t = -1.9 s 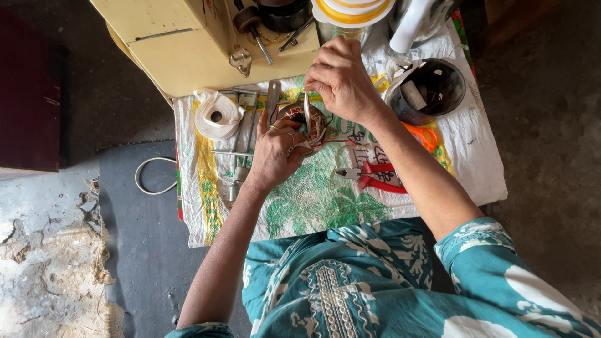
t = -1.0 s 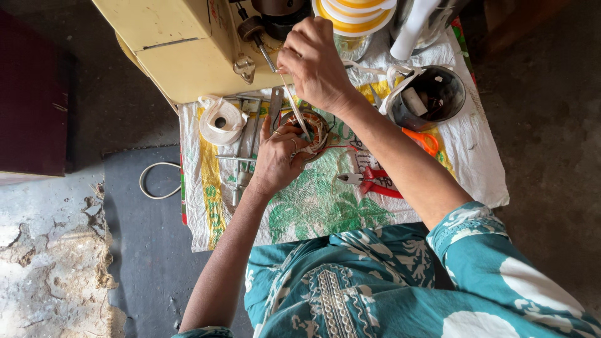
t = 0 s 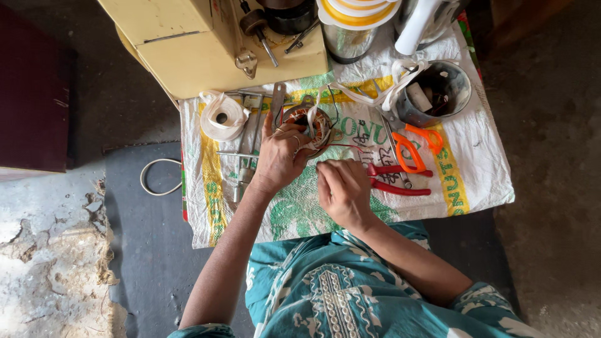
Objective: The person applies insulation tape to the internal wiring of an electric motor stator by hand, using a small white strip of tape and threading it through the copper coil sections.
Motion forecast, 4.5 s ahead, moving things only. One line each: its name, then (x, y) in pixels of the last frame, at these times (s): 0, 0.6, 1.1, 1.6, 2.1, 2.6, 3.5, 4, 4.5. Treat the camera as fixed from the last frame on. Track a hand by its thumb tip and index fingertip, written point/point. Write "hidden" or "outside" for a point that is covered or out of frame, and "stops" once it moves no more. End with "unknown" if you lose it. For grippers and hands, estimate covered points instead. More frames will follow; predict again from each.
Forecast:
white insulation tape strip: (314, 111) (312, 121) stops
right hand: (319, 168)/(320, 161) (324, 154)/(322, 149) (322, 154)/(324, 152) (324, 161)/(325, 153) (332, 154)/(334, 152) (331, 158)/(325, 153) (336, 159)/(330, 162) (329, 150)/(325, 148) (325, 149)/(326, 154)

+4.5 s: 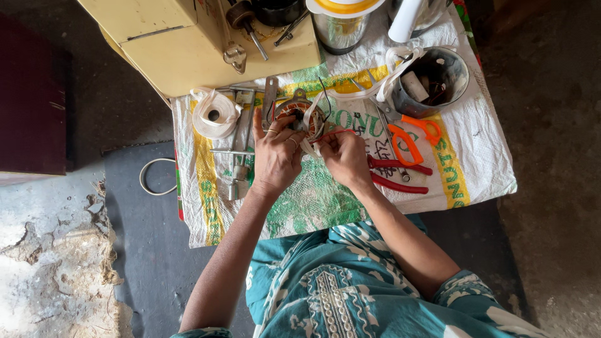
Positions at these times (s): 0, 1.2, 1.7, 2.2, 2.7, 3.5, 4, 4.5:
white insulation tape strip: (308, 118) (313, 110) (304, 110) stops
right hand: (320, 143)/(321, 148) (311, 117)/(313, 107) (306, 118)/(306, 113) (290, 117)/(294, 104) (284, 100)/(291, 89) (310, 151)/(310, 142) (309, 145)/(313, 146) (319, 147)/(318, 145)

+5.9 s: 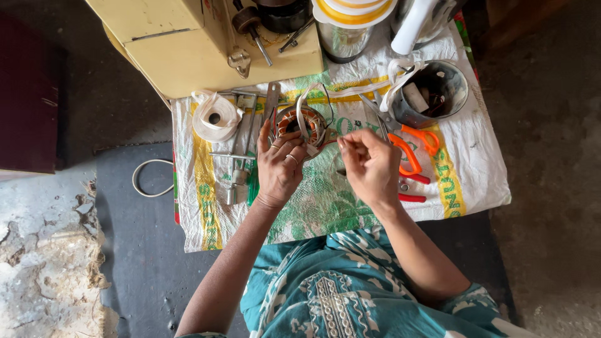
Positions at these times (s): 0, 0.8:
white insulation tape strip: (300, 113) (342, 92)
right hand: (340, 143)/(339, 143) (312, 125)/(312, 121)

